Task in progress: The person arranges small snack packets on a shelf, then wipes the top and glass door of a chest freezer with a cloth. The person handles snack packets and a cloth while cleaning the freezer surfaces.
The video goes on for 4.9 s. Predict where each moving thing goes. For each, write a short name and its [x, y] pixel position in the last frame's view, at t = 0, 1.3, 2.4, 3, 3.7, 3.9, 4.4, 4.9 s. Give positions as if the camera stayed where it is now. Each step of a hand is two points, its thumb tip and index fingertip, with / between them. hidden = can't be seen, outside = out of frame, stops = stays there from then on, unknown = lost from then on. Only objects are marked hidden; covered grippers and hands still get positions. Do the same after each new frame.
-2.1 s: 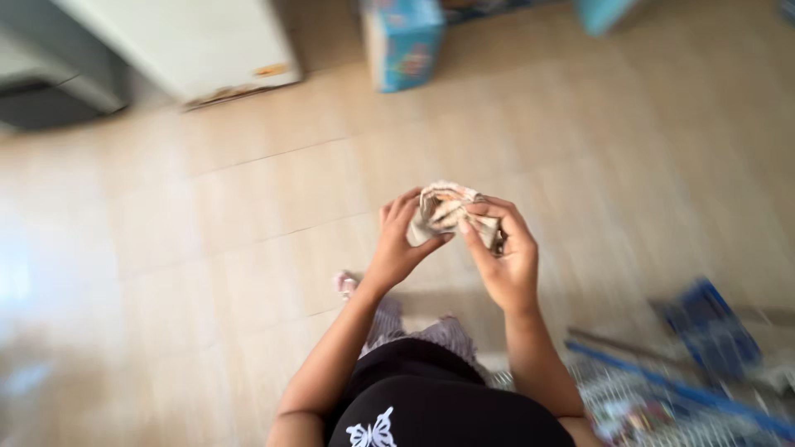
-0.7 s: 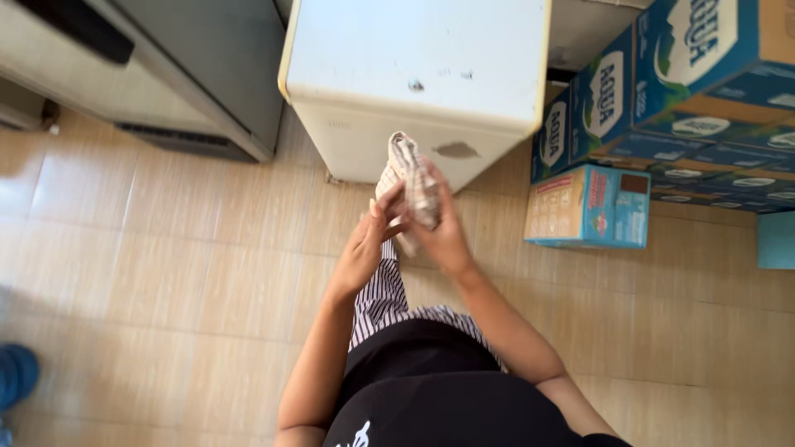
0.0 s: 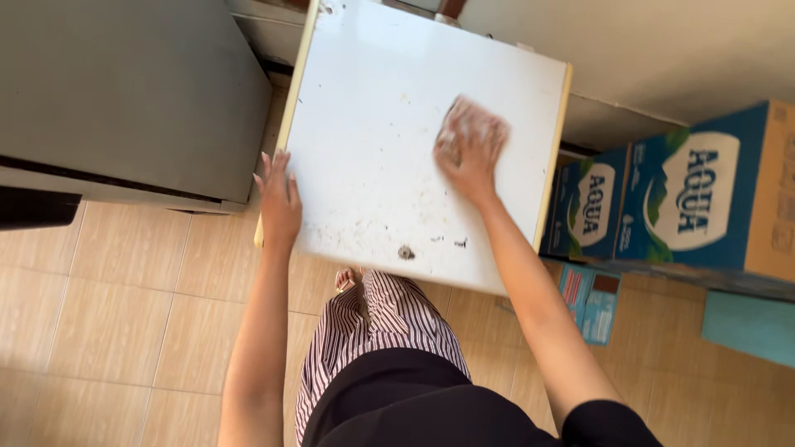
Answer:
checkered cleaning cloth: [472, 129] outside [482, 107] [382, 27] [533, 110] [465, 173] [486, 56] [344, 101]
left hand: [290, 174]/[287, 153] [285, 179]/[279, 139] [300, 155]/[283, 141] [333, 170]/[295, 124] [333, 168]/[291, 131] [333, 167]/[290, 131] [318, 150]/[298, 117] [258, 234]/[249, 198]
right hand: [436, 155]/[454, 119] [293, 7]/outside [461, 115]/[470, 78] [354, 49]/[361, 10] [499, 117]/[537, 80] [438, 200]/[441, 164] [469, 56]/[483, 23] [338, 131]/[326, 100]

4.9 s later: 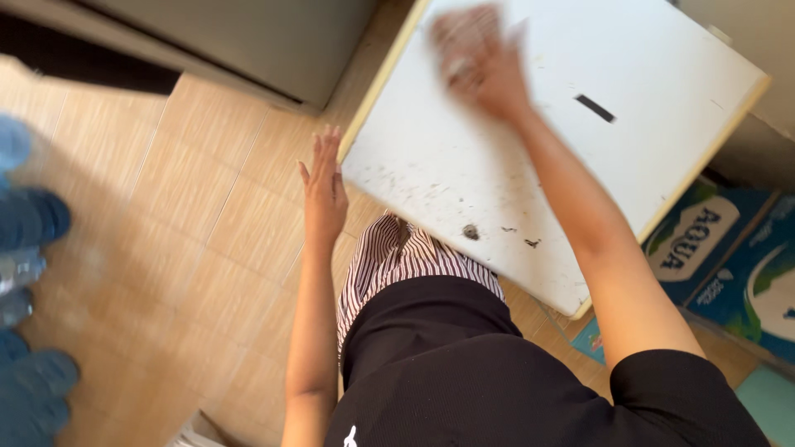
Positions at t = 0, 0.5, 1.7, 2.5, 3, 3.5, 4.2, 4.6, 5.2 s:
checkered cleaning cloth: [467, 47] [352, 146] [536, 276] [650, 216] [480, 162] [680, 80] [315, 76] outside outside
left hand: [334, 171]/[337, 132] [302, 208]/[285, 179] [446, 186]/[445, 154] [444, 188]/[443, 156] [444, 191]/[443, 157] [439, 191]/[438, 155] [223, 193]/[186, 171] [9, 237]/outside outside
right hand: [449, 81]/[448, 39] [337, 178]/[330, 142] [497, 283]/[515, 261] [562, 224]/[587, 203] [448, 185]/[467, 149] [635, 75]/[671, 58] [312, 102]/[308, 63] outside outside

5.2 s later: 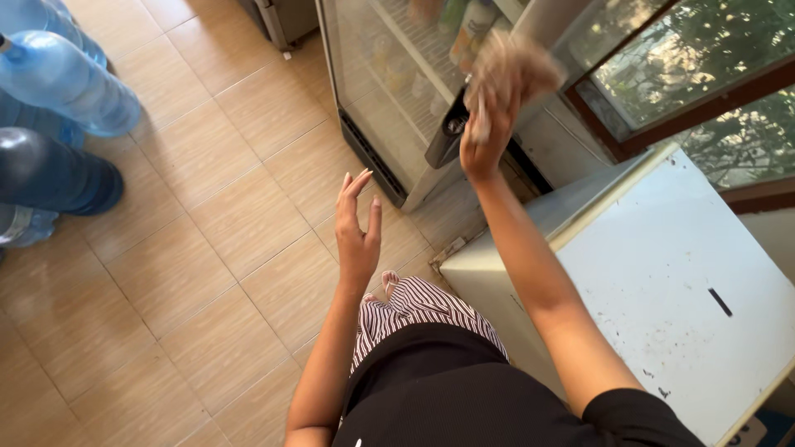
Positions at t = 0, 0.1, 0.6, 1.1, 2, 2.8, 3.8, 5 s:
checkered cleaning cloth: [512, 72] [486, 126] [428, 142] [387, 93] outside outside outside outside
left hand: [376, 201]/[369, 177] [376, 201]/[369, 177] [363, 204]/[361, 184] [266, 173]/[263, 154] outside outside outside outside
right hand: [474, 116]/[476, 89] [460, 136]/[474, 111] [436, 159]/[420, 146] [381, 132]/[363, 104] outside outside outside outside

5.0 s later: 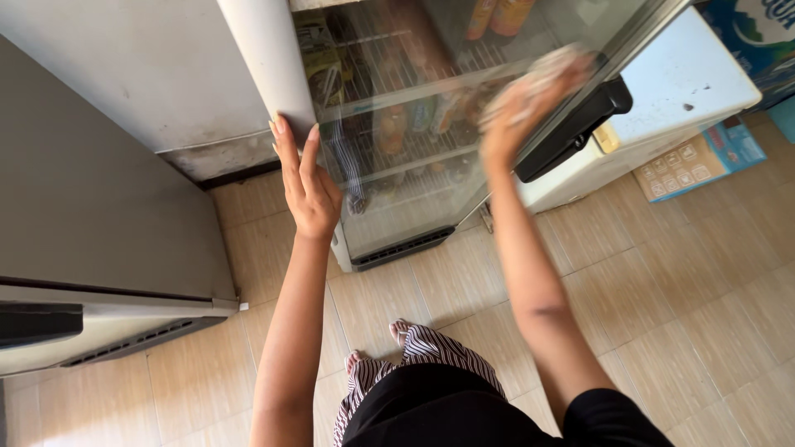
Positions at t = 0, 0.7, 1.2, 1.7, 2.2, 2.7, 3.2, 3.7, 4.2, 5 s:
checkered cleaning cloth: [537, 89] [488, 137] [384, 196] [398, 129] [433, 173] [435, 180] [393, 110] [530, 45] [598, 40] [538, 61]
left hand: [303, 160]/[310, 129] [303, 164]/[308, 132] [303, 165]/[305, 134] [309, 164]/[312, 130] [311, 159]/[318, 130] [304, 165]/[313, 133] [305, 170]/[314, 129] [307, 167]/[328, 133] [305, 168]/[322, 126] [302, 166]/[318, 129]
right hand: [530, 86]/[582, 60] [472, 133]/[495, 110] [361, 206]/[351, 200] [360, 149]/[374, 127] [415, 178]/[419, 156] [414, 184]/[416, 160] [371, 144]/[364, 113] [486, 61]/[530, 28] [580, 40]/[637, 34] [512, 81]/[558, 56]

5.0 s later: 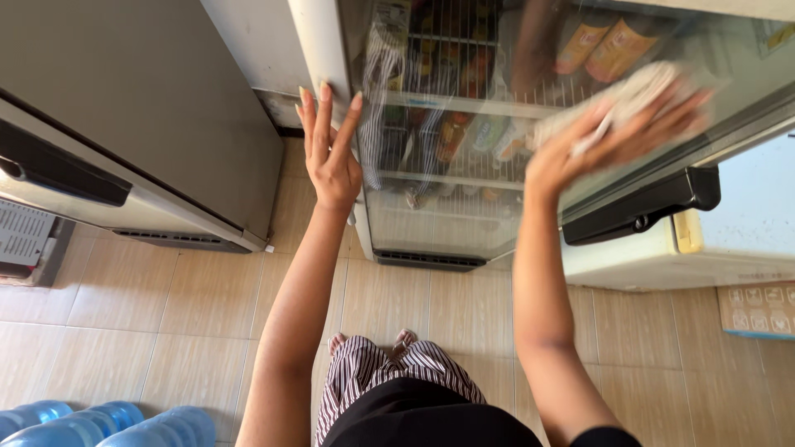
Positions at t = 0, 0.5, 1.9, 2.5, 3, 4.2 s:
checkered cleaning cloth: [619, 112] [487, 190] [444, 171] [283, 329] outside outside
left hand: [332, 130]/[357, 99] [334, 130]/[350, 100] [333, 132]/[350, 99] [197, 379]/[157, 354] outside outside
right hand: [582, 125]/[643, 114] [481, 180]/[474, 166] [422, 174]/[412, 159] [275, 350]/[244, 332] outside outside

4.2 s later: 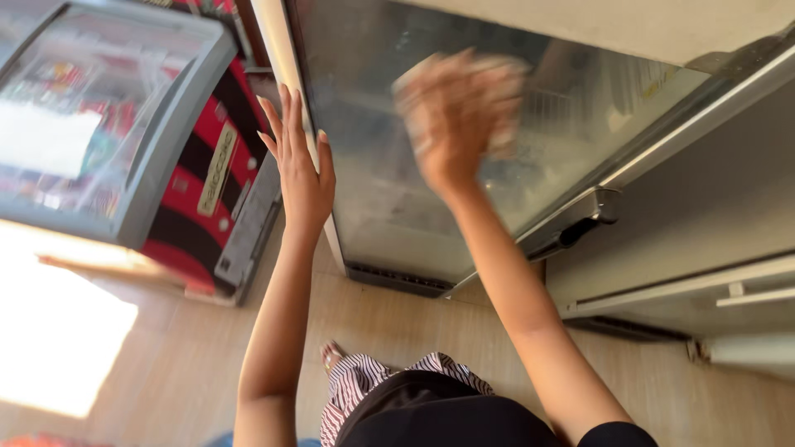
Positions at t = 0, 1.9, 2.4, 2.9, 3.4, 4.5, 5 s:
checkered cleaning cloth: [460, 104] outside [509, 108] [442, 182] [426, 88] [476, 198] [525, 175]
left hand: [321, 133]/[289, 90] [282, 103]/[256, 73] [288, 112]/[286, 90] [290, 111]/[312, 94] stops
right hand: [420, 113]/[410, 89] outside [497, 93]/[544, 94] [431, 166]/[460, 156] [411, 80]/[416, 53] [473, 187]/[515, 194] [516, 169]/[539, 165]

